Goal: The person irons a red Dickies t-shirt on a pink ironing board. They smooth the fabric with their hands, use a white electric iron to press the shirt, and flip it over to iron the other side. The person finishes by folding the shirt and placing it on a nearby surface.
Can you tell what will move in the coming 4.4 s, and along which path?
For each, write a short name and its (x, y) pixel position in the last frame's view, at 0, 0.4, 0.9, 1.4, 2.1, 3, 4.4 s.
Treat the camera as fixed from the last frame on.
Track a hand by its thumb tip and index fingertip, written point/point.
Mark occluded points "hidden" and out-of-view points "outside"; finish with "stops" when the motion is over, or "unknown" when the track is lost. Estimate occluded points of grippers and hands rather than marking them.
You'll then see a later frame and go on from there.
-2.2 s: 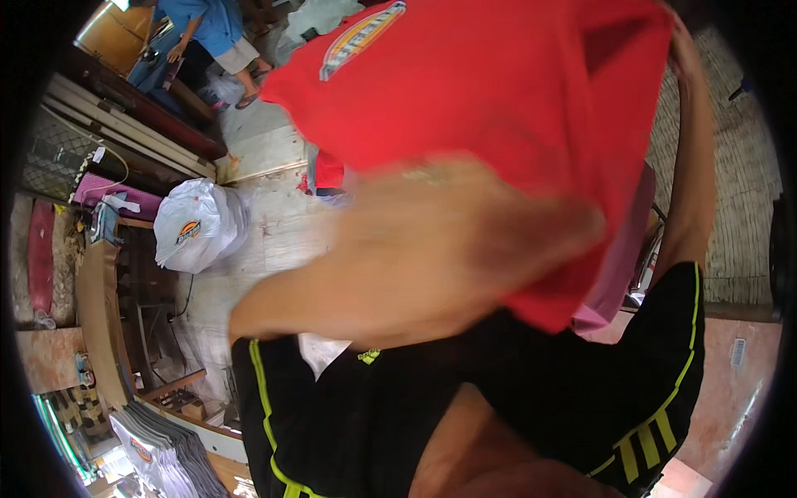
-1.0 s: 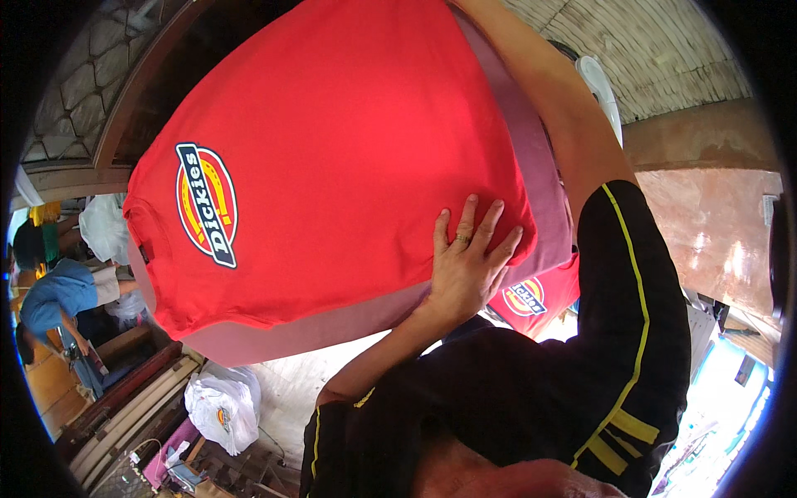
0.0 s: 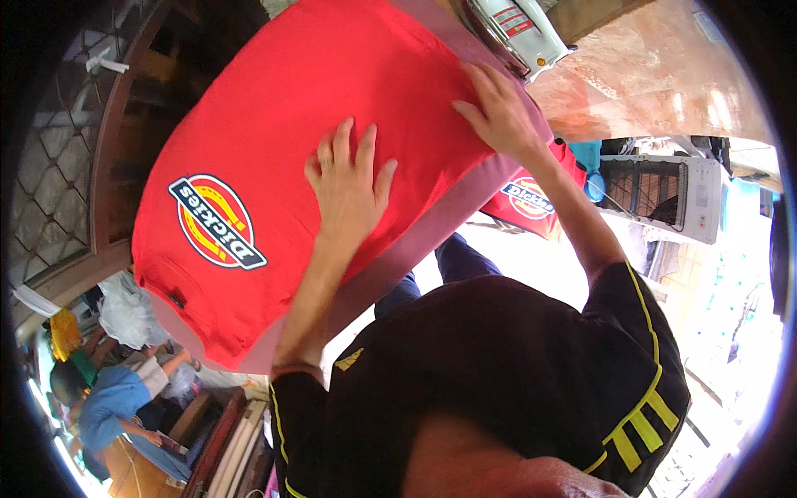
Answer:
red sleeveless Dickies t-shirt: (305, 168) (317, 143) (323, 139) (323, 139) (313, 170) (317, 173) (287, 166)
left hand: (389, 161)/(373, 124) (318, 4)/outside outside (348, 5)/outside (302, 253)/(264, 240) (254, 323)/(253, 330) (221, 346)/(219, 356)
right hand: (458, 101)/(466, 67) (491, 137)/(502, 128) (495, 147)/(500, 135) (502, 142)/(504, 132) (519, 110)/(521, 105) (514, 92)/(516, 89) (311, 276)/(297, 270)

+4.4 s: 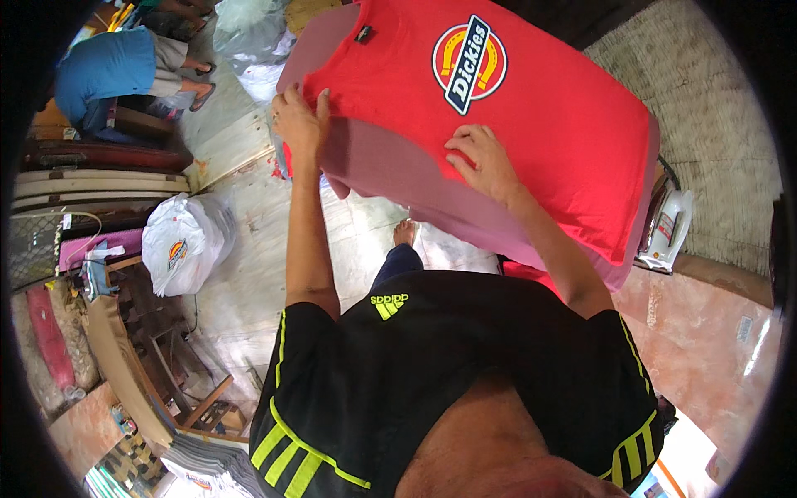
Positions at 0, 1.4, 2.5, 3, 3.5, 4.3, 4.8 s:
red sleeveless Dickies t-shirt: (511, 112) (507, 129) (506, 120) (506, 120) (533, 134) (548, 137) (548, 137)
left hand: (326, 88)/(307, 90) (385, 84)/(371, 56) (558, 197)/(582, 161) (562, 246)/(584, 233) (629, 182)/(637, 148) (534, 128)/(528, 95) (581, 243)/(599, 205)
right hand: (452, 159)/(450, 144) (377, 13)/outside (603, 162)/(629, 156) (593, 213)/(619, 199) (593, 275)/(600, 264) (532, 110)/(543, 85) (629, 164)/(649, 147)

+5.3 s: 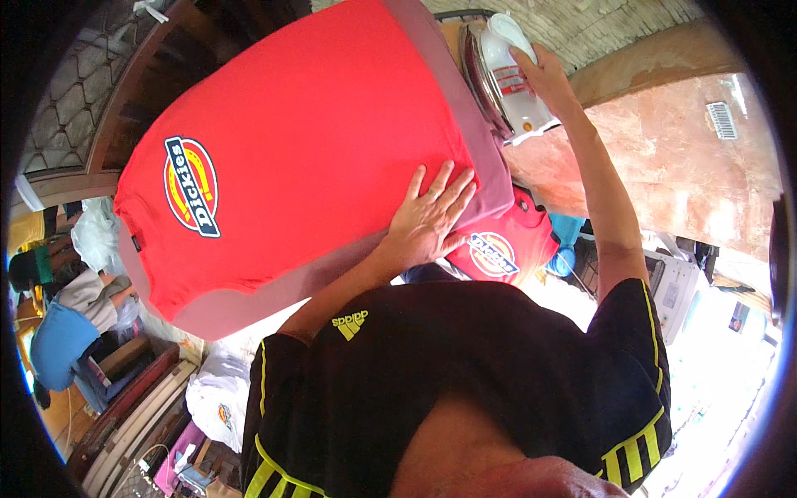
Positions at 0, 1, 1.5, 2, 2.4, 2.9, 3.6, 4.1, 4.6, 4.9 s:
red sleeveless Dickies t-shirt: (299, 149) (299, 149) (299, 149) (299, 149) (299, 149) (299, 149) (246, 206) (229, 210) (174, 256) (170, 269)
white electric iron: (508, 80) (435, 94) (433, 108) (421, 187) (357, 210) (431, 186) (296, 274) (261, 297) (183, 311) (173, 318)
left hand: (467, 239)/(471, 186) (467, 246)/(480, 210) (341, 203)/(292, 175) (284, 226)/(240, 220) (260, 243)/(225, 241) (252, 250)/(225, 246) (173, 289)/(158, 301) (164, 280)/(164, 287) (164, 290)/(167, 291) (166, 313)/(170, 309)
right hand: (509, 50)/(514, 60) (438, 57)/(445, 48) (427, 72)/(433, 59) (428, 186)/(422, 157) (358, 204)/(352, 170) (450, 177)/(443, 156) (291, 267)/(303, 240) (254, 285)/(268, 263) (177, 310)/(185, 288) (163, 317)/(167, 296)

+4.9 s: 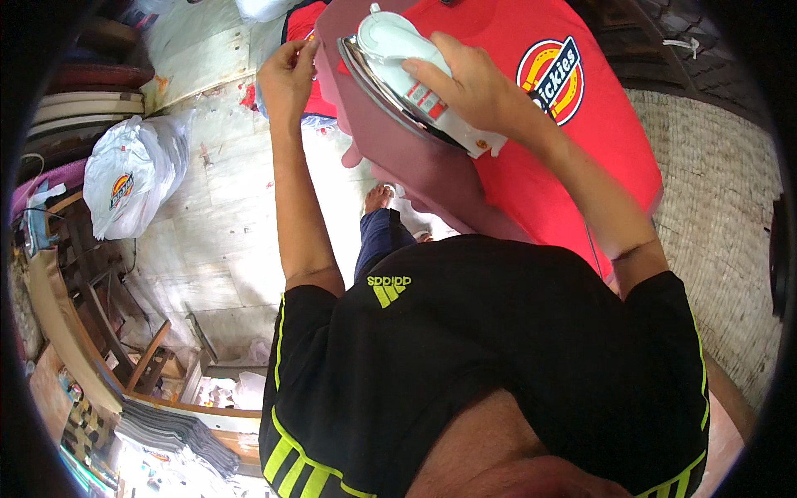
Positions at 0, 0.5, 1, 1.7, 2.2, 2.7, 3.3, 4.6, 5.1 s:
red sleeveless Dickies t-shirt: (567, 131) (567, 169) (574, 144) (548, 145) stops
white electric iron: (413, 87) (464, 125) (520, 210) (408, 81) (487, 148) (552, 241) (577, 172) (604, 205) (641, 183)
left hand: (313, 43)/(309, 45) (345, 32)/(335, 25) (349, 26)/(329, 19) (290, 29)/(300, 29) (387, 44)/(386, 23) (450, 83)/(417, 33) (505, 181)/(512, 138) (558, 169)/(574, 129) (547, 257)/(573, 234)
right hand: (407, 67)/(427, 63) (458, 90)/(472, 93) (527, 197)/(531, 186) (397, 58)/(418, 57) (489, 142)/(498, 133) (565, 237)/(565, 233) (598, 157)/(589, 158) (625, 202)/(623, 204) (662, 164)/(650, 171)

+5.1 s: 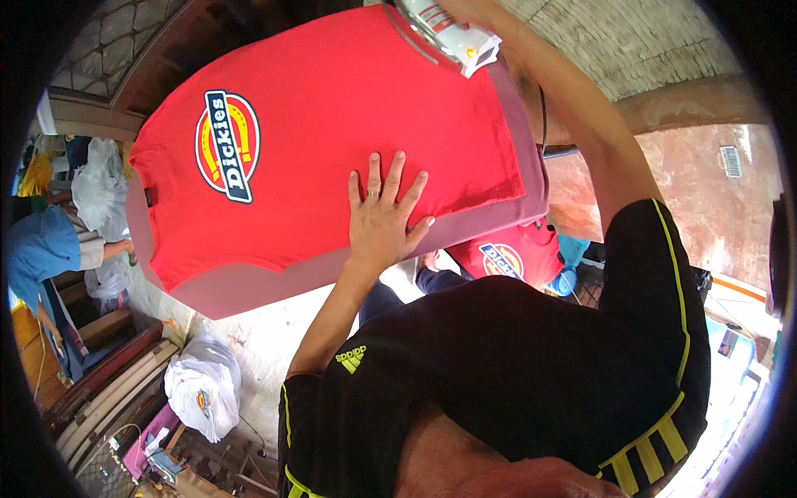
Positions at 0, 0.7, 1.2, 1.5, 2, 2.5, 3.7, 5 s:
white electric iron: (442, 27) (452, 28) (480, 161) (436, 180) (464, 177) (325, 265) (318, 83) (440, 41)
left hand: (426, 218)/(420, 172) (431, 226)/(427, 182) (421, 222)/(423, 205) (405, 235)/(403, 229) (316, 241)/(311, 232) (275, 277)/(267, 268) (308, 199)/(278, 173) (379, 204)/(348, 165)
right hand: outside/(435, 6) outside (482, 157)/(484, 140) (439, 178)/(435, 156) (481, 176)/(465, 151) (326, 270)/(327, 239) (292, 47)/(302, 51) outside

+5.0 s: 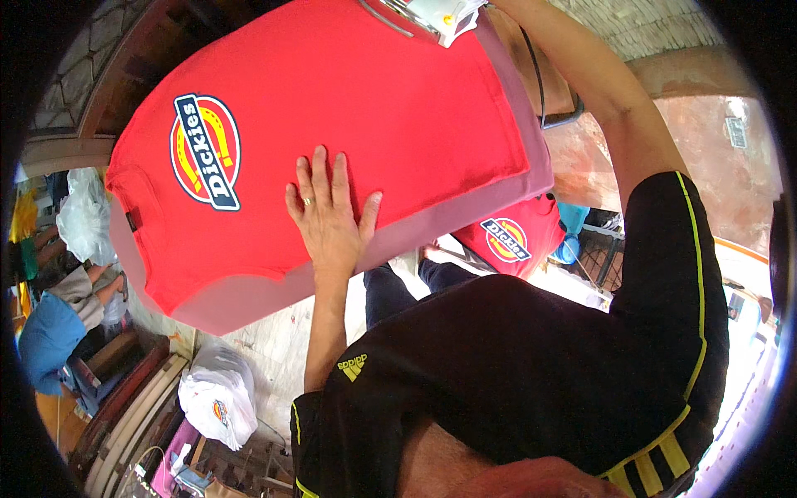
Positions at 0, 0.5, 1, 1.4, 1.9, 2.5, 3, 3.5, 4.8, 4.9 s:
red sleeveless Dickies t-shirt: (318, 131) (318, 131) (318, 131) (318, 131) (318, 131) (303, 107) (307, 138) stops
white electric iron: (423, 12) (478, 73) (476, 152) (333, 239) (308, 258) (187, 302) (219, 283) (332, 155) (402, 32) (401, 35)
left hand: (376, 192)/(338, 154) (362, 181)/(325, 150) (327, 227)/(278, 216) (293, 276)/(265, 267) (180, 281)/(162, 292) (155, 291)/(159, 288) (159, 318)/(161, 294) (297, 192)/(263, 169) (472, 194)/(446, 143) (477, 196)/(453, 144)
right hand: outside (463, 33)/(472, 36) (483, 149)/(472, 121) (328, 244)/(323, 210) (297, 249)/(316, 235) (171, 305)/(181, 284) (209, 293)/(217, 265) (332, 141)/(346, 131) outside outside

